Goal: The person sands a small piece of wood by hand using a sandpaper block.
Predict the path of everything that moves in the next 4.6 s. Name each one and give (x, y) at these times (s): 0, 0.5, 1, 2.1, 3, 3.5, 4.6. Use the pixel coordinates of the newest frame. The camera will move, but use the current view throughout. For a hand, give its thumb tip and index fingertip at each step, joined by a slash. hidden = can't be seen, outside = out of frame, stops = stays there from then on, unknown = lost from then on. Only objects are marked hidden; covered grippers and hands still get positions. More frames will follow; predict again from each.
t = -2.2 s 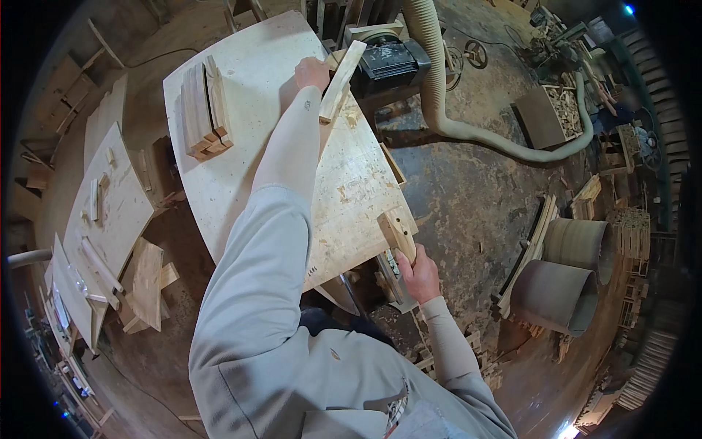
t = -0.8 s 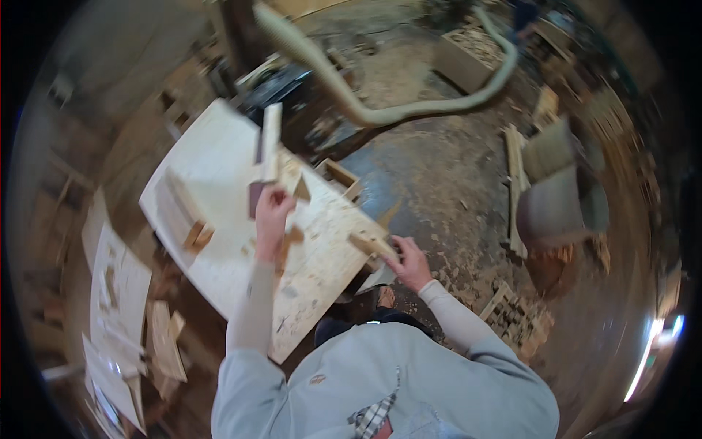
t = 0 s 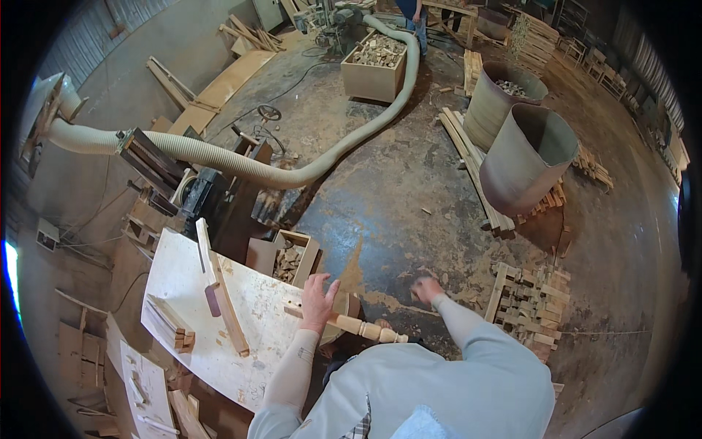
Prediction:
short wooden slat: hidden hidden hidden (163, 319) (205, 262) (206, 259) (200, 252)
small wood offcut: (417, 289) (398, 102) hidden hidden hidden hidden hidden
left hand: (338, 283)/(328, 276) (342, 284)/(331, 280) (342, 283)/(331, 279) (173, 312)/(165, 310) (205, 272)/(205, 267) (208, 269)/(204, 266) (203, 259)/(198, 258)
right hand: (410, 288)/(415, 288) (437, 124)/(440, 114) (364, 262)/(366, 251) (326, 315)/(329, 297) (326, 316)/(329, 299) (327, 318)/(331, 301) (327, 312)/(332, 300)

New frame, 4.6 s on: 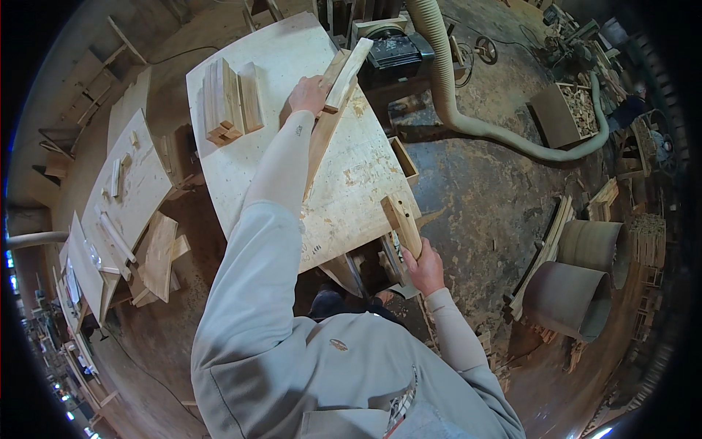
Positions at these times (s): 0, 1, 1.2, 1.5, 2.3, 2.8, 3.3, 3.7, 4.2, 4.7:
short wooden slat: (330, 75) (320, 71) (326, 82) (327, 86) (329, 72) (335, 71) (325, 72) (309, 68) (328, 82) (332, 75)
left hand: (329, 84)/(321, 78) (319, 82)/(314, 71) (317, 89)/(313, 83) (317, 104)/(310, 100) (326, 81)/(318, 77) (336, 78)/(330, 73) (325, 77)/(321, 73) (310, 76)/(308, 65) (322, 89)/(317, 89) (329, 78)/(323, 80)
right hand: (404, 249)/(415, 243) (403, 250)/(415, 248) (404, 251)/(416, 247) (404, 254)/(417, 249) (398, 254)/(410, 249) (400, 248)/(413, 246) (398, 247)/(412, 248) (398, 251)/(409, 249) (401, 256)/(415, 257) (399, 259)/(413, 256)

